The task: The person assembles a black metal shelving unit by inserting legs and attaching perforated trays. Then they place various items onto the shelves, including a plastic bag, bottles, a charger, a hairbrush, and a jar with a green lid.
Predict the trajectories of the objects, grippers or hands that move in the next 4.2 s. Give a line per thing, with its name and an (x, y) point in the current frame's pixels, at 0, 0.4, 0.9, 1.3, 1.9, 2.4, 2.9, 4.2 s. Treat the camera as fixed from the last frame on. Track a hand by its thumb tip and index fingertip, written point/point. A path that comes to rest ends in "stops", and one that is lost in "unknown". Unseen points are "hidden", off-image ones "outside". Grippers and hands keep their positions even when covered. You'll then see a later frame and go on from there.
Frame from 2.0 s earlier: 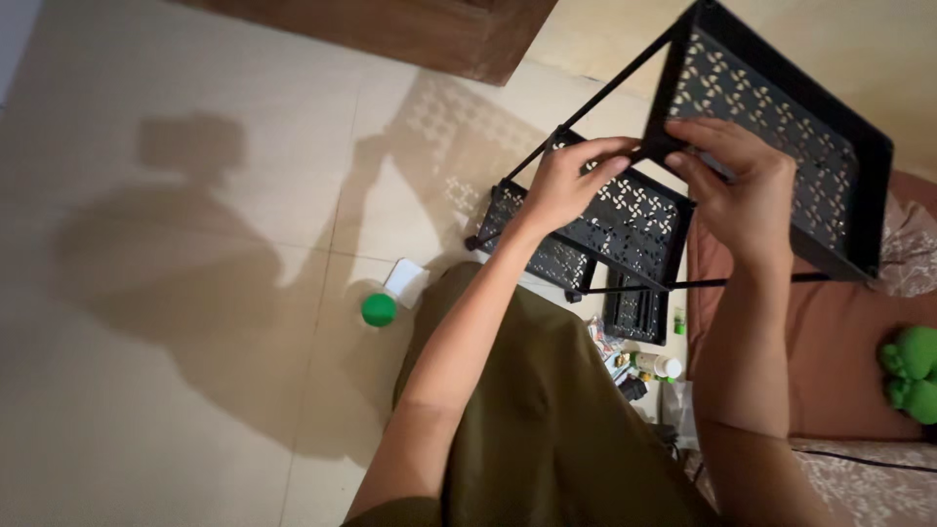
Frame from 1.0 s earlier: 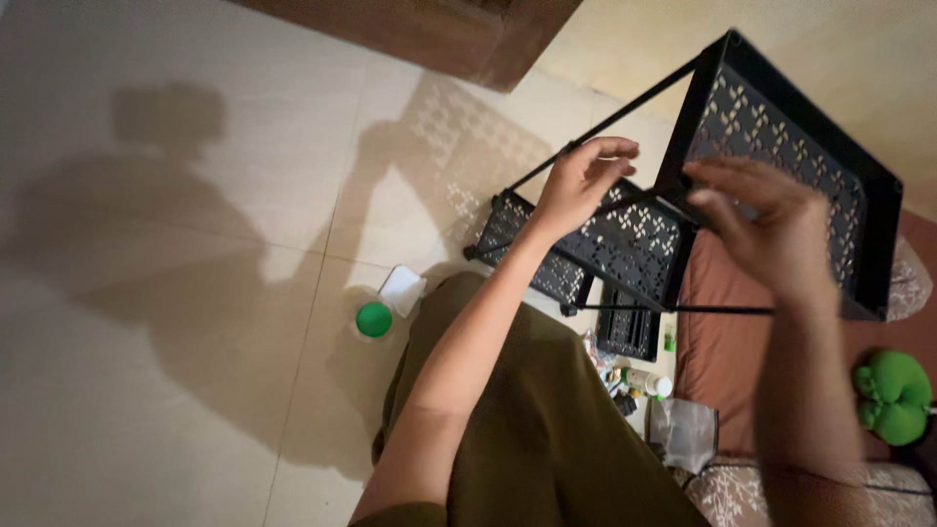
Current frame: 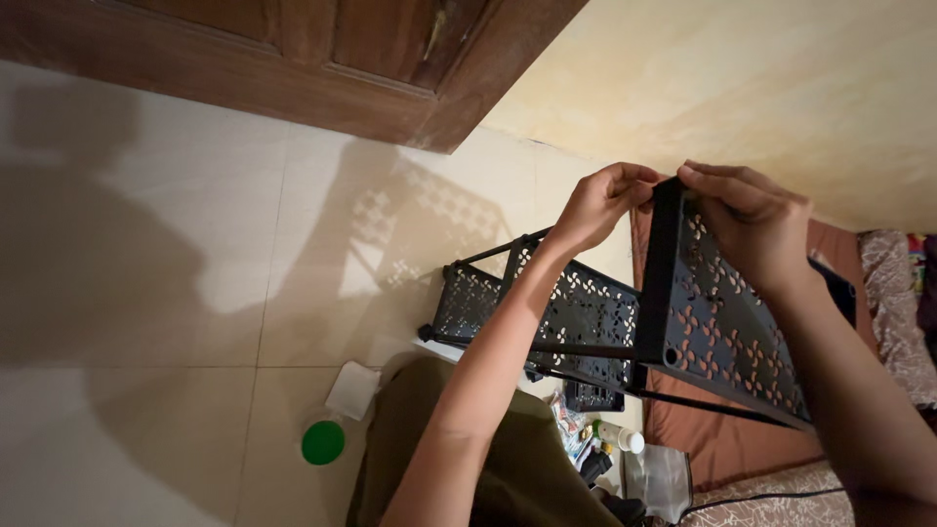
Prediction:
black perforated tray: (732, 307) (727, 311) (749, 219) (722, 207) (688, 242) stops
black metal rod: hidden hidden hidden hidden hidden (580, 337) (581, 323) (868, 318)
left hand: (650, 187)/(659, 180) (612, 170)/(619, 159) (649, 174)/(635, 118) (645, 180)/(618, 119) (730, 377)/(736, 365) (561, 373)/(554, 368) (573, 365)/(567, 362) (687, 351)/(687, 343)
right hand: (696, 186)/(687, 173) (666, 196)/(656, 165) (794, 240)/(831, 207) (761, 241)/(785, 224) (803, 344)/(789, 329) (585, 370)/(584, 366) (565, 356)/(569, 355) (765, 368)/(790, 357)

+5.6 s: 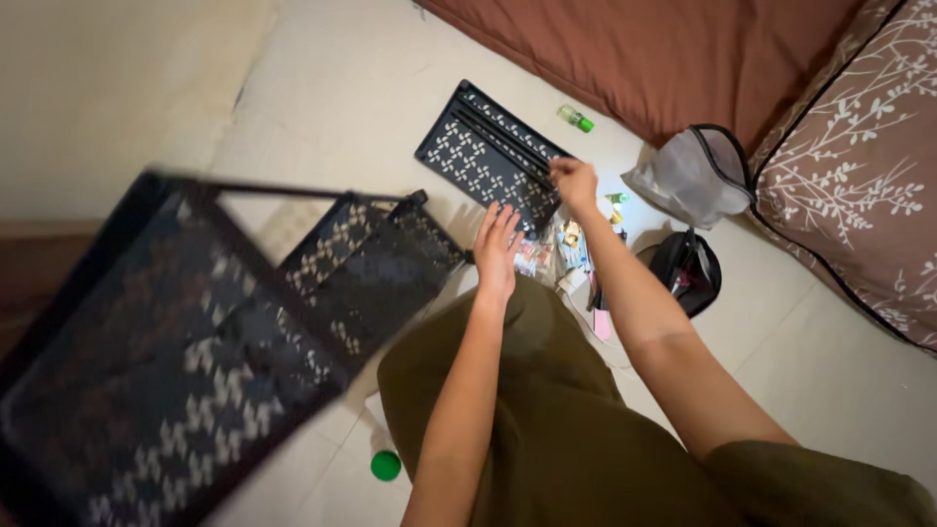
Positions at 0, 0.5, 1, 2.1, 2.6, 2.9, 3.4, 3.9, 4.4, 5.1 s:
black metal rod: (501, 145) (490, 156) outside outside outside (237, 78) stops
black metal rod: hidden hidden hidden hidden hidden hidden (518, 132) (525, 103) (530, 102) outside
left hand: (498, 219)/(496, 204) (492, 234)/(487, 223) (536, 282)/(552, 272) (259, 13)/outside (264, 24)/(266, 7) (199, 2)/outside (566, 196)/(604, 191) (510, 215)/(514, 207) (515, 214)/(521, 207) (289, 326)/(314, 311)
right hand: (554, 171)/(552, 162) (524, 206)/(528, 193) (517, 88)/(518, 69) outside (268, 19)/outside outside (598, 18)/(586, 3) (562, 142)/(557, 133) (543, 159)/(551, 153) (348, 315)/(337, 280)

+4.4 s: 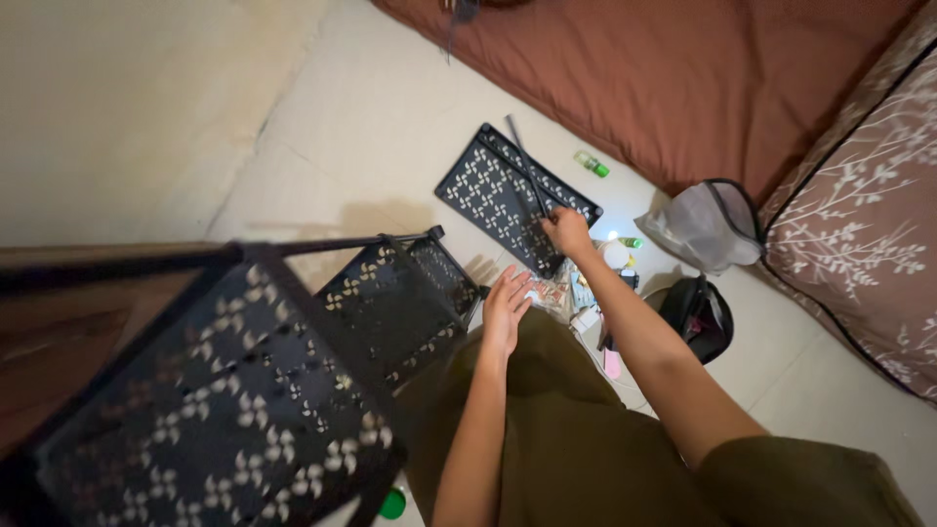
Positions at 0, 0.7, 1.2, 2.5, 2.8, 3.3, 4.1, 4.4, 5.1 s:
black metal rod: (530, 168) hidden outside outside stops
black metal rod: (524, 165) (524, 165) (524, 165) (524, 165) (524, 165) (504, 166) (653, 502) outside outside
left hand: (505, 280)/(513, 269) (228, 438)/(258, 423) (130, 406)/(143, 373) (276, 457)/(308, 432) (487, 286)/(503, 259) (472, 255)/(475, 242) (298, 459)/(327, 417) outside (12, 270)/(41, 229)
right hand: (542, 218)/(551, 212) outside outside/(1, 461) (404, 466)/(354, 405) (573, 175)/(571, 158) (540, 200)/(539, 192) outside/(625, 474) outside outside

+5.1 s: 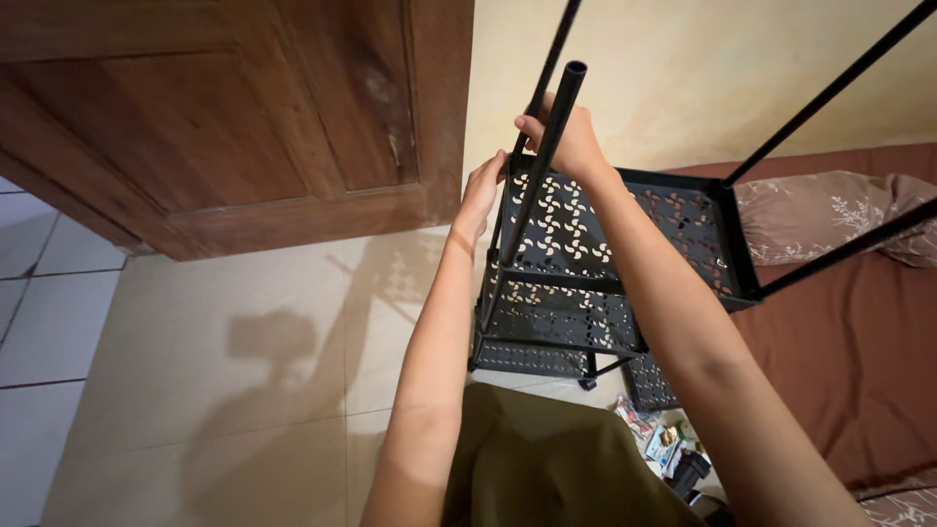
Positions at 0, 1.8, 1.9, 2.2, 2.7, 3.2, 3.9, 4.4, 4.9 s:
black perforated tray: (649, 384) (649, 384) (649, 384) (640, 337) (659, 333) (852, 328) (891, 210) (601, 187) (576, 217)
black metal rod: (548, 73) hidden hidden hidden (484, 125) (484, 125) hidden hidden hidden
left hand: (500, 154)/(515, 155) (689, 342)/(696, 351) (675, 348)/(679, 358) (665, 357)/(667, 363) (667, 361)/(672, 363) (721, 300)/(727, 300) (628, 118)/(625, 116) (443, 211)/(456, 229) (428, 235)/(436, 247)
right hand: (521, 120)/(532, 124) (667, 380)/(664, 383) (643, 392)/(643, 397) (633, 391)/(631, 406) (665, 391)/(677, 395) outside outside (714, 254)/(700, 256) (678, 302)/(661, 299)

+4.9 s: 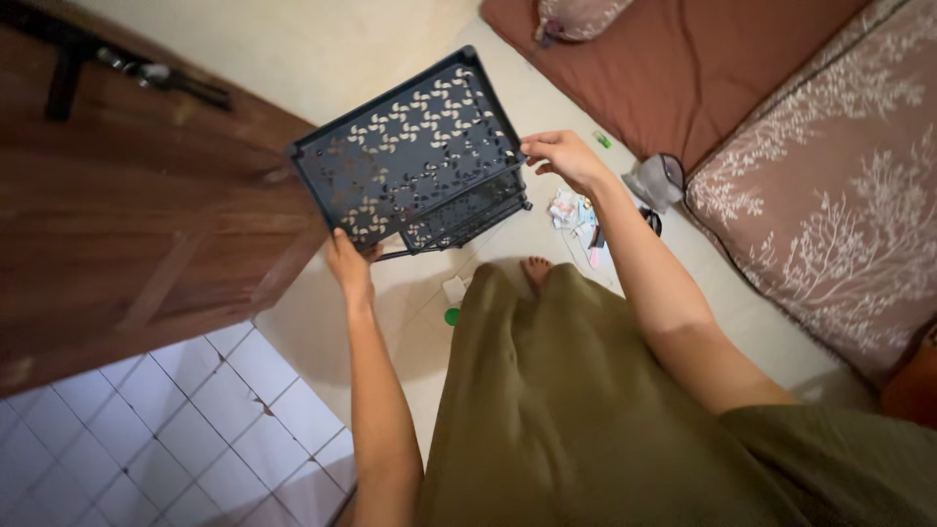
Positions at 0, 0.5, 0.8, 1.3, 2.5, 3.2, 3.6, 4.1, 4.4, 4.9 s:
black perforated tray: (407, 154) (422, 147) (424, 150) (429, 153) (426, 145) (414, 142) (412, 141) (408, 146) (401, 148) (323, 191)
left hand: (335, 230)/(349, 228) (331, 232)/(347, 227) (331, 234)/(347, 230) (342, 235)/(354, 235) (340, 272)/(342, 280) (335, 270)/(341, 283) (340, 273)/(348, 289) (339, 276)/(345, 288) (344, 277)/(350, 288) (360, 277)/(384, 272)
right hand: (527, 149)/(519, 148) (526, 155)/(518, 154) (528, 162)/(521, 160) (528, 165)/(517, 159) (472, 108)/(468, 77) (478, 111)/(467, 96) (465, 94)/(463, 102) (462, 97)/(459, 105) (461, 93)/(457, 100) (400, 163)/(388, 151)

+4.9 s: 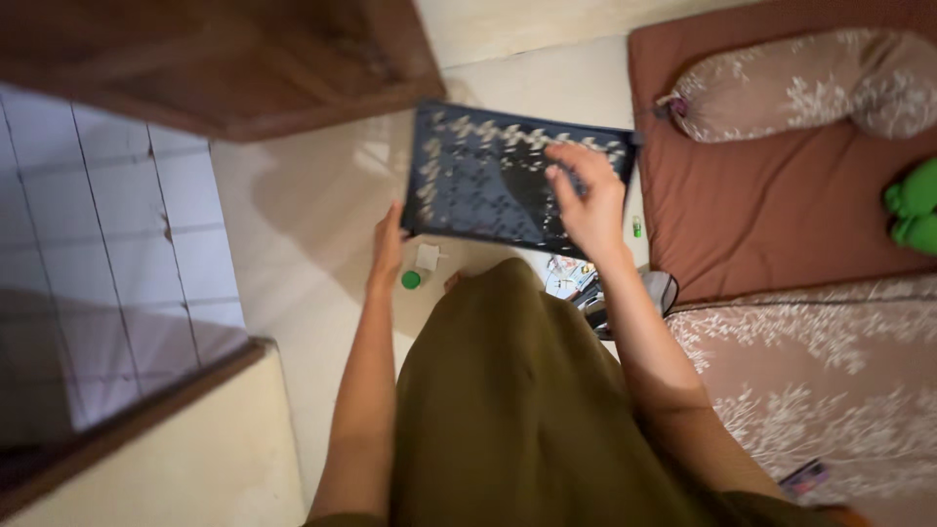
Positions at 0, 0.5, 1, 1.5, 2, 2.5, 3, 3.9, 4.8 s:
black perforated tray: (520, 179) (494, 187) (466, 207) (474, 207) (458, 236) (467, 225) (466, 230) (518, 182) (544, 204)
left hand: (395, 204)/(414, 212) (442, 247)/(442, 229) (430, 245)/(430, 229) (434, 247)/(436, 222) (415, 170)/(396, 141) (436, 166)/(432, 142) (416, 159)/(415, 126) (470, 201)/(429, 145) (408, 224)/(446, 196)
right hand: (552, 168)/(552, 151) (415, 257)/(407, 237) (426, 256)/(417, 249) (424, 258)/(417, 252) (435, 165)/(425, 146) (423, 155)/(412, 143) (430, 161)/(420, 143) (591, 192)/(636, 156) (728, 286)/(701, 250)

